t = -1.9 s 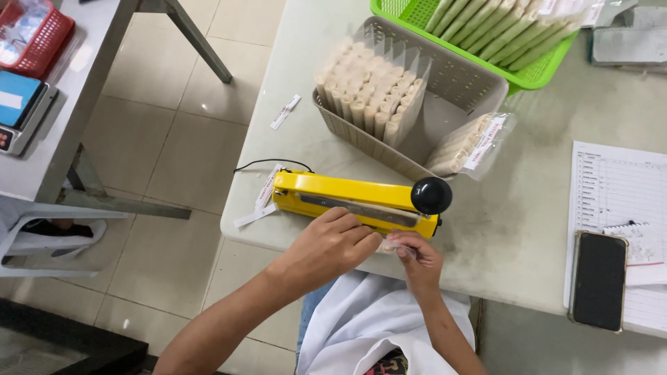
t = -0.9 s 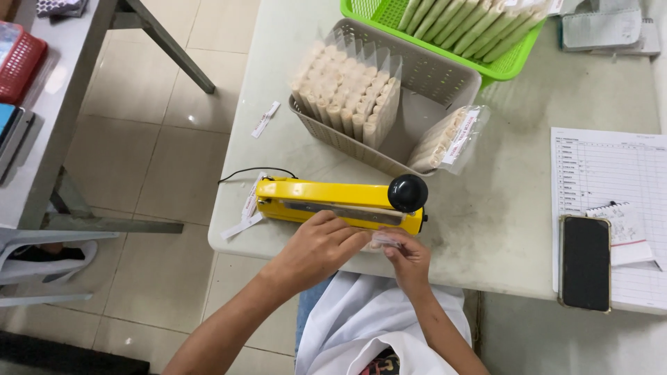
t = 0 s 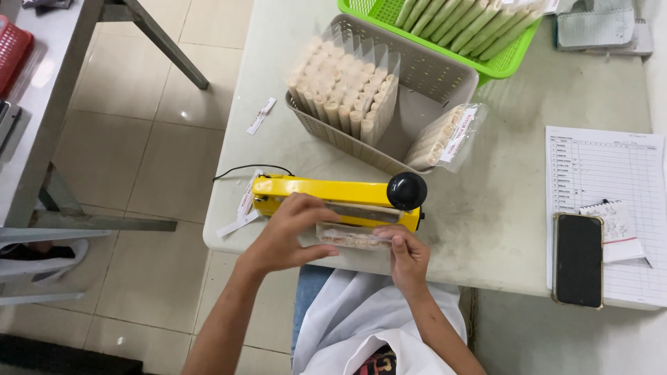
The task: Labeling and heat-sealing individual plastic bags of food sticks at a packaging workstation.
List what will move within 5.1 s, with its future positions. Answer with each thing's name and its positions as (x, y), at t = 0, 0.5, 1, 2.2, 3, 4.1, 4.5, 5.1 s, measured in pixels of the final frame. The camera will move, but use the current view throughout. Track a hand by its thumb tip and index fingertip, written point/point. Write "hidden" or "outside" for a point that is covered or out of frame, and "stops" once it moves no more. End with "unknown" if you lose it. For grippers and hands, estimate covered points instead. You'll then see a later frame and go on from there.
clear bag of food sticks: (352, 237) (355, 266) (338, 256) (338, 252) (324, 245) (435, 133) stops
left hand: (338, 251)/(340, 218) (354, 253)/(350, 248) (336, 223)/(337, 228) (338, 222)/(338, 226) (321, 268)/(314, 255) (314, 87)/(312, 79) (282, 42)/(279, 44) (235, 54)/(264, 68)
right hand: (398, 237)/(380, 238) (392, 216)/(389, 229) (373, 154)/(387, 160) (387, 176)/(398, 198) (343, 255)/(339, 234) (491, 104)/(493, 91) (428, 87)/(413, 110) (409, 82)/(404, 86)

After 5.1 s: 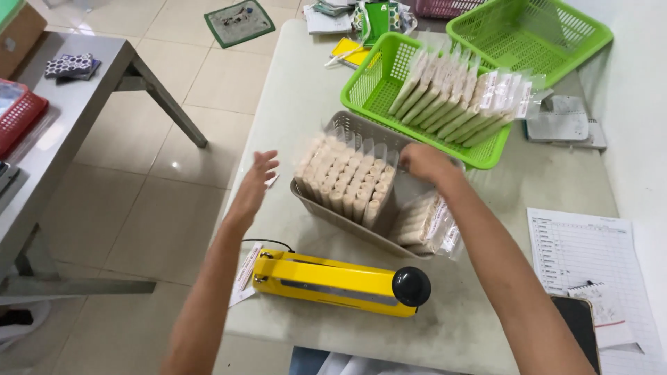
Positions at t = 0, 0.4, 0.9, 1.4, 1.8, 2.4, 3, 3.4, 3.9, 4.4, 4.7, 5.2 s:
small spiral notebook: hidden hidden (406, 135) (457, 296) (391, 356) (376, 351) (389, 340) (402, 349) (574, 326) (582, 321) stops
bunch of bagged food sticks: (346, 175) (346, 175) (346, 175) (346, 175) (346, 175) (346, 175) (346, 175) (346, 175) (346, 175) (346, 175) (346, 175) (356, 194)
left hand: (254, 149)/(275, 153) (161, 222)/(204, 212) (172, 243)/(221, 230) (427, 332)/(418, 266) outside (341, 352)/(338, 322) (352, 367)/(337, 345) outside/(345, 341) (335, 357)/(319, 327) (309, 324)/(310, 309) (275, 179)/(278, 163) (306, 204)/(303, 181)
right hand: (404, 164)/(399, 166) (390, 174)/(390, 174) (429, 137)/(431, 124) (521, 255)/(544, 229) (522, 373)/(419, 319) (421, 330)/(408, 302) (413, 343)/(396, 307) (424, 347)/(404, 310) (596, 325)/(601, 310) (587, 296)/(604, 286) (451, 210)/(425, 201) (407, 182)/(401, 190)

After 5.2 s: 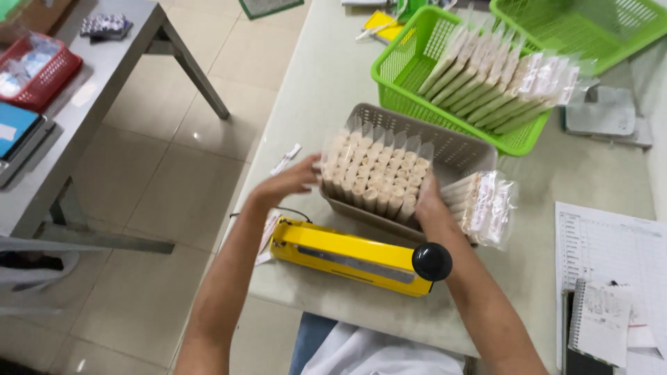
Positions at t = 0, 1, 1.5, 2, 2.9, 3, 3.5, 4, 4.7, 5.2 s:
clear bag of food sticks: hidden hidden hidden (409, 191) (564, 153) (606, 201) (547, 342) (378, 329) (363, 306) (365, 308)
gray perforated basket: (410, 175) (410, 175) (410, 175) (410, 175) (412, 189) (410, 188) (411, 169) (404, 171) stops
left hand: (326, 177)/(324, 154) (327, 123)/(361, 140) (336, 122)/(366, 143) (255, 142)/(285, 130) (334, 225)/(330, 223) (335, 214)/(326, 218) (338, 188)/(337, 183) (376, 343)/(379, 318) (357, 307)/(365, 297) (356, 306)/(364, 297)
right hand: (428, 164)/(420, 173) (410, 175)/(413, 175) (405, 176)/(414, 172) (417, 185)/(405, 162) (644, 128)/(638, 133) outside (616, 348)/(601, 350) (420, 326)/(410, 322) (381, 308)/(370, 295) (381, 306)/(376, 296)

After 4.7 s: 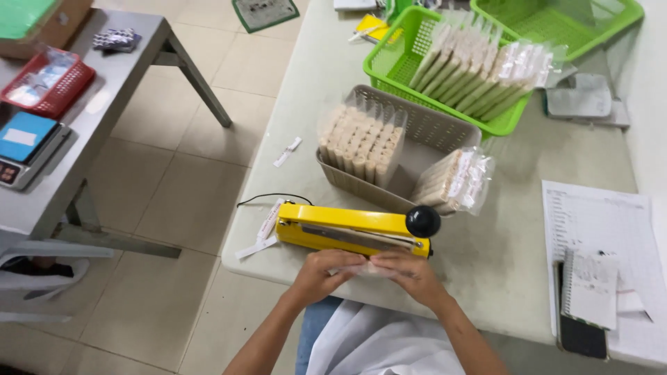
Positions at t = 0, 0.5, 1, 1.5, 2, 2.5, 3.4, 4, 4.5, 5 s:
yellow heat sealer: (354, 231) (354, 231) (354, 231) (354, 231) (354, 231) (354, 231) (352, 227) (351, 226) (351, 221) (357, 216)
clear bag of food sticks: (365, 270) (367, 273) (373, 273) (379, 274) (387, 304) (354, 273) (346, 268) (347, 270) stops
left hand: (360, 269)/(366, 259) (359, 269)/(366, 261) (362, 271)/(369, 262) (361, 263)/(365, 259) (372, 303)/(383, 293) (341, 270)/(343, 261) (330, 257)/(338, 248) (329, 258)/(337, 247) (331, 258)/(338, 248) (340, 272)/(341, 253)
right hand: (382, 272)/(372, 260) (383, 273)/(377, 264) (391, 270)/(382, 262) (393, 267)/(386, 259) (414, 264)/(412, 267) (382, 229)/(382, 225) (405, 216)/(417, 229) (414, 218)/(416, 232) (413, 218)/(414, 227) (411, 228)/(420, 208)

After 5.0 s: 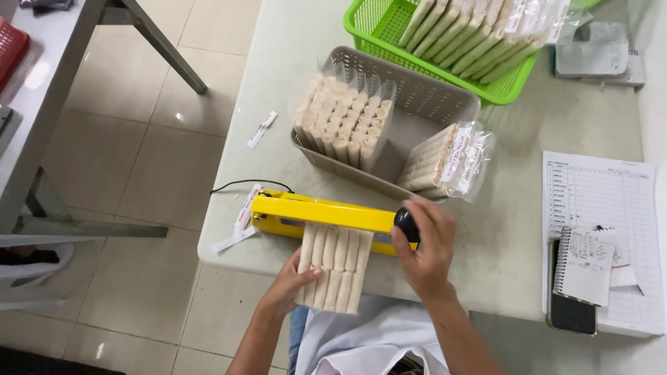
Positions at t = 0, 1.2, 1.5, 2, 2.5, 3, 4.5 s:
clear bag of food sticks: (333, 267) (364, 262) (369, 262) (369, 276) (373, 279) (392, 280) (375, 284)
white printed label strip: (235, 240) (238, 236) (247, 266) (351, 282) (358, 279) (396, 282) (374, 280)
left hand: (321, 272)/(323, 245) (228, 273)/(225, 246) (239, 271)/(237, 276) (331, 296)/(343, 294) (344, 281)/(355, 276) (381, 290)/(379, 283) (372, 300)/(380, 277)
right hand: (395, 229)/(406, 205) (393, 272)/(393, 265) (393, 277)/(396, 262) (382, 285)/(376, 274) (385, 279)/(378, 270) (380, 283)/(377, 270) (404, 293)/(386, 270)

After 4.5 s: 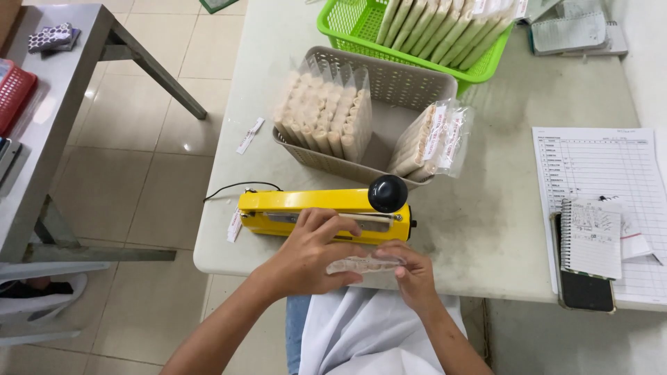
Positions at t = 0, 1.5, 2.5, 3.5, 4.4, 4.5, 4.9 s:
yellow heat sealer: (325, 209) (325, 209) (322, 214) (319, 208) (297, 225) stops
clear bag of food sticks: (365, 265) (349, 274) (327, 270) (332, 268) (320, 264) (319, 261) (420, 73)
white printed label strip: (365, 261) (352, 221) (327, 220) (336, 219) (330, 246) (326, 241) (452, 57)
left hand: (361, 279)/(367, 254) (338, 255)/(343, 249) (321, 249)/(330, 245) (322, 250)/(329, 243) (311, 293)/(310, 267) (310, 296)/(308, 261) (303, 78)/(283, 34)
right hand: (396, 272)/(378, 253) (381, 206)/(391, 215) (380, 183)/(392, 204) (390, 183)/(393, 206) (349, 253)/(346, 185) (351, 265)/(346, 237) (455, 32)/(463, 45)

